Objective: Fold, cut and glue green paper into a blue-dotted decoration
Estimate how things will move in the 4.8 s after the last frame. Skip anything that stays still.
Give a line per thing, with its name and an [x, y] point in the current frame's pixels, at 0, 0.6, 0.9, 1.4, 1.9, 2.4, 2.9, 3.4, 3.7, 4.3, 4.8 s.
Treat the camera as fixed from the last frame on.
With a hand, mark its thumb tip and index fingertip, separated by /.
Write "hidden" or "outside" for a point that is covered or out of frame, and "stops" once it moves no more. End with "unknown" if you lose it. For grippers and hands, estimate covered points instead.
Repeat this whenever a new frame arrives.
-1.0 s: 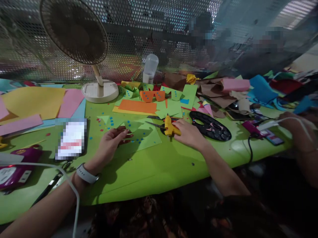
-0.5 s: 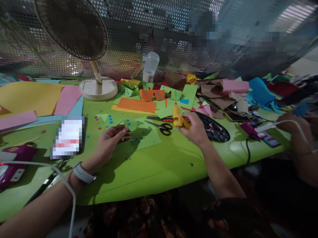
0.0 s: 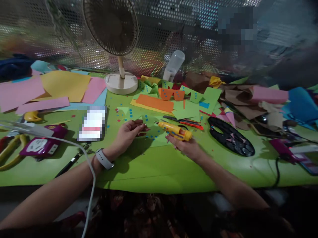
yellow hot glue gun: [176, 132] [172, 134] stops
left hand: [146, 125]/[143, 123] [147, 127]/[145, 126] [148, 127]/[145, 126] [148, 127]/[145, 127] [148, 128]/[144, 128] [148, 128]/[144, 128] [148, 128]/[145, 129] stops
right hand: [167, 137]/[167, 135] [162, 141]/[163, 139] stops

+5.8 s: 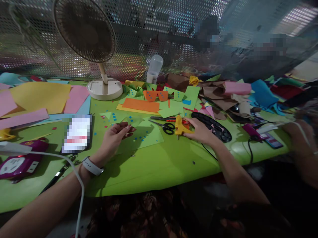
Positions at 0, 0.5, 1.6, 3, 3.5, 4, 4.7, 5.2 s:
green paper decoration with blue dots: [118, 118] [115, 117] [122, 120] [125, 121] stops
left hand: [131, 126]/[129, 125] [128, 124]/[125, 123] [132, 128]/[130, 127] [133, 129]/[131, 128] [134, 130]/[131, 128] [135, 130]/[132, 128] stops
right hand: [184, 133]/[182, 119] [150, 142]/[150, 128] [146, 125]/[140, 120] [136, 139]/[135, 124] [135, 141]/[134, 124] [138, 136]/[135, 123] [138, 137]/[134, 127] [142, 130]/[142, 122]

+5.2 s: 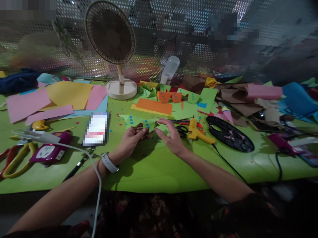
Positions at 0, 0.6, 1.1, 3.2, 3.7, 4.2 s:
left hand: [149, 129]/[147, 128] [151, 132]/[152, 135] [152, 133]/[154, 137] [150, 128]/[148, 133] [150, 128]/[146, 133] unknown

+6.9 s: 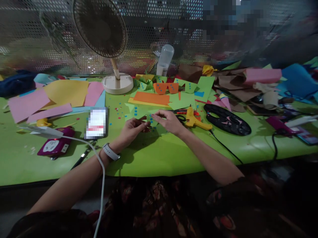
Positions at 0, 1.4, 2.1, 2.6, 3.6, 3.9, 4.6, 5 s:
green paper decoration with blue dots: [144, 114] [147, 114] [149, 104] [146, 104] [141, 109] [144, 109] [147, 115] [145, 115]
left hand: [150, 123]/[149, 127] [141, 115]/[140, 119] [133, 109]/[139, 112] [134, 109]/[133, 111] [132, 110]/[134, 111] [131, 109]/[127, 99] [137, 117]/[138, 116] [138, 119]/[140, 123]
right hand: [151, 115]/[154, 120] [159, 110]/[160, 114] [160, 110]/[163, 113] [177, 96]/[174, 99] [149, 108]/[149, 108] [154, 108]/[156, 110] [158, 114]/[162, 116] [158, 117]/[163, 117]

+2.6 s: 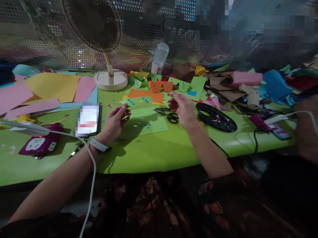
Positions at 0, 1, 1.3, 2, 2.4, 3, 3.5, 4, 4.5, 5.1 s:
green paper decoration with blue dots: [141, 101] [135, 107] [138, 106] [141, 113] [140, 113] [141, 92] [143, 78] stops
left hand: [128, 106]/[127, 107] [126, 106]/[128, 107] [126, 105]/[121, 96] [131, 114]/[133, 113] [133, 116]/[134, 121] [124, 108]/[118, 97] [129, 112]/[128, 119] [143, 138]/[134, 116] [145, 141]/[140, 116] [136, 129]/[133, 110]
right hand: [171, 93]/[168, 97] [144, 105]/[144, 105] [149, 105]/[150, 107] [153, 111]/[156, 113] [153, 113]/[157, 114] [149, 90]/[155, 92] [158, 82]/[157, 82] [176, 119]/[172, 117] [150, 137]/[151, 121] [155, 137]/[151, 123]

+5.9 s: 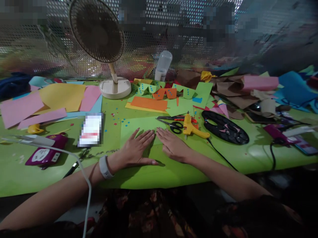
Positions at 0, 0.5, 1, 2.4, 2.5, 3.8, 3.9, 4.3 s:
light green paper sheet: [143, 132] [143, 132] [148, 135] [148, 135] [148, 135] [149, 135] [149, 136] [148, 137]
left hand: [156, 164]/[156, 134] [134, 130]/[130, 116] unknown
right hand: [161, 146]/[155, 133] [160, 148]/[155, 135] [167, 150]/[160, 137] [166, 147]/[162, 131] [167, 157]/[161, 135] [173, 154]/[165, 142] [172, 156]/[165, 145] [169, 150]/[163, 149]

